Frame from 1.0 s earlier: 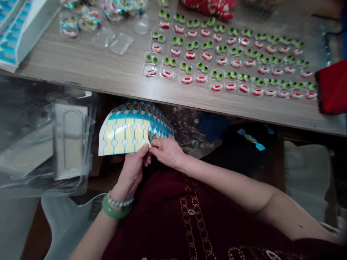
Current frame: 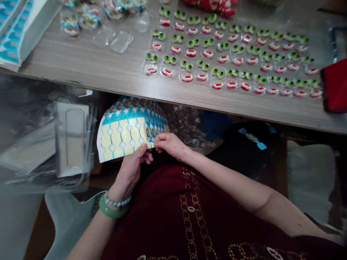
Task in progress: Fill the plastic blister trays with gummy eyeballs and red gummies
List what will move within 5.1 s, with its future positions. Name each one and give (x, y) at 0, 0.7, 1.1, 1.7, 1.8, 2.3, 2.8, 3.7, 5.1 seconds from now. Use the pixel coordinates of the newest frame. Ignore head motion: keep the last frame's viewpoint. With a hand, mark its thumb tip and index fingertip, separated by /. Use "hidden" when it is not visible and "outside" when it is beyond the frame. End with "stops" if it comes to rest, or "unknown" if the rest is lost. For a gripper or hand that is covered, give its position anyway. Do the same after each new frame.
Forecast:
blue and yellow sticker sheet: (131, 130) (137, 131) (141, 131) (146, 131) (147, 129) (141, 128) (140, 128) (139, 127) hidden
blue candy-shaped sticker: (151, 134) (158, 132) (219, 125) (233, 150) stops
blue candy-shaped sticker: hidden hidden hidden (150, 136) (154, 136) (159, 134) (160, 136) (159, 137) (227, 123)
left hand: (149, 143)/(150, 148) (141, 142)/(139, 138) unknown
right hand: (155, 144)/(156, 147) (168, 133)/(169, 130) (240, 134)/(238, 137) (228, 164)/(227, 166) (198, 158)/(195, 158) (154, 149)/(158, 154) (157, 147)/(159, 151) (159, 149)/(160, 154) (243, 129)/(240, 130)

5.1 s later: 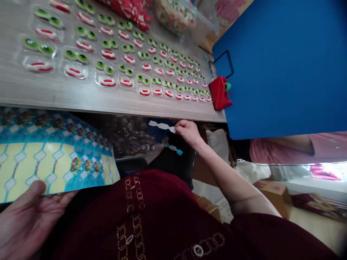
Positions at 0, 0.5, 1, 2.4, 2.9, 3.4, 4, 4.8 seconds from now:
blue and yellow sticker sheet: hidden hidden (52, 156) (45, 155) (63, 152) (56, 153) (44, 154) (42, 153)
blue candy-shaped sticker: (162, 126) (172, 141) stops
blue candy-shaped sticker: hidden hidden (85, 163) (72, 167) (136, 132) (162, 159) stops
blue candy-shaped sticker: hidden hidden (93, 165) hidden (75, 164) (73, 164) (81, 163) (79, 164)
blue candy-shaped sticker: hidden hidden (100, 165) hidden (91, 163) (86, 163) hidden hidden
right hand: (175, 129)/(173, 130) (180, 145)/(180, 146) (141, 159)/(139, 162) (77, 167)/(70, 171) (151, 139)/(148, 142) (175, 169)/(174, 168) (78, 183)/(82, 186) (78, 182)/(86, 185)

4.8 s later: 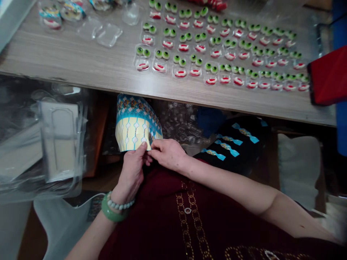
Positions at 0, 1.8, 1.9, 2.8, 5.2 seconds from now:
blue candy-shaped sticker: (152, 139) (267, 142) (278, 153) hidden hidden
right hand: (150, 151)/(154, 155) (281, 162)/(280, 162) (293, 172)/(294, 172) (213, 163)/(212, 170) (220, 136)/(221, 137)

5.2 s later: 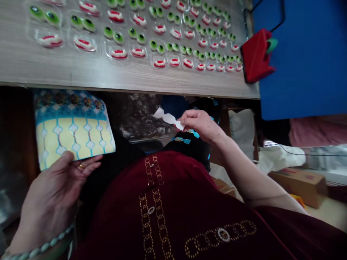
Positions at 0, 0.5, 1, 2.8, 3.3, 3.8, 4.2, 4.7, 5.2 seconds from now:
blue and yellow sticker sheet: (74, 129) (77, 128) (79, 128) (99, 131) (73, 148) (67, 163) (58, 167) (83, 149) (66, 136)
blue candy-shaped sticker: (169, 119) (247, 169) hidden hidden hidden hidden hidden hidden hidden
blue candy-shaped sticker: hidden hidden hidden (20, 115) (12, 129) (17, 135) (21, 140) outside outside
blue candy-shaped sticker: hidden hidden hidden (39, 112) (32, 124) (40, 126) (47, 127) (54, 129) (51, 129)
blue candy-shaped sticker: hidden hidden hidden hidden (50, 120) (56, 123) (61, 124) (67, 126) hidden
right hand: (180, 124)/(181, 125) (240, 173)/(244, 175) (208, 168)/(217, 176) (137, 103)/(134, 97) (89, 122)/(85, 125) (41, 135)/(50, 146) (32, 141)/(45, 148) unknown

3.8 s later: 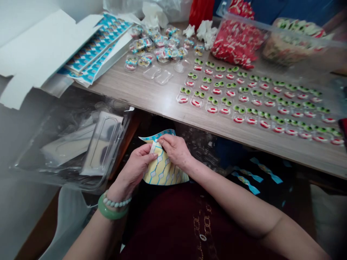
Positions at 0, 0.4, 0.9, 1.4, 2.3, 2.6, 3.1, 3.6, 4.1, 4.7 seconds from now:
blue and yellow sticker sheet: (163, 160) (158, 161) (164, 155) (163, 143) (160, 156) (160, 156) (162, 155) (164, 154) (166, 153) (167, 154)
blue candy-shaped sticker: (151, 136) (153, 139) (162, 120) (123, 156) hidden hidden hidden hidden hidden hidden
blue candy-shaped sticker: (156, 134) (157, 135) (159, 137) (159, 137) (154, 141) (158, 145) (177, 118) (96, 188) (93, 204) (100, 200)
blue candy-shaped sticker: (162, 135) (163, 136) (164, 138) hidden hidden hidden hidden hidden (166, 136) (170, 141)
left hand: (161, 155)/(161, 149) (158, 155)/(156, 151) (153, 153)/(152, 152) (154, 153)/(153, 152) (159, 150)/(160, 151) (155, 152)/(157, 151) unknown
right hand: (159, 140)/(158, 147) (156, 141)/(157, 147) (174, 108)/(175, 115) (137, 180)/(135, 172) (156, 150)/(156, 156) (162, 141)/(161, 145) (185, 119)/(186, 122) (103, 207)/(105, 201) (177, 145)/(173, 145) (167, 153)/(168, 154)

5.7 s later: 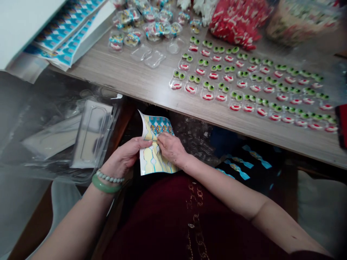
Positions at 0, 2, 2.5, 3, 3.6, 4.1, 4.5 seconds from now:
blue and yellow sticker sheet: (156, 146) (165, 145) (162, 146) (159, 147) (160, 148) (153, 147) (151, 146)
blue candy-shaped sticker: hidden (96, 192) (94, 193) (92, 194) (83, 199) hidden hidden
blue candy-shaped sticker: (155, 131) (187, 113) (115, 152) (117, 158) hidden hidden hidden
left hand: (156, 145)/(156, 144) (148, 143)/(153, 141) unknown
right hand: (157, 142)/(156, 147) (202, 117)/(203, 120) (126, 170)/(121, 172) (161, 150)/(155, 148) (166, 141)/(165, 142) (158, 148)/(161, 146) (159, 144)/(159, 143)

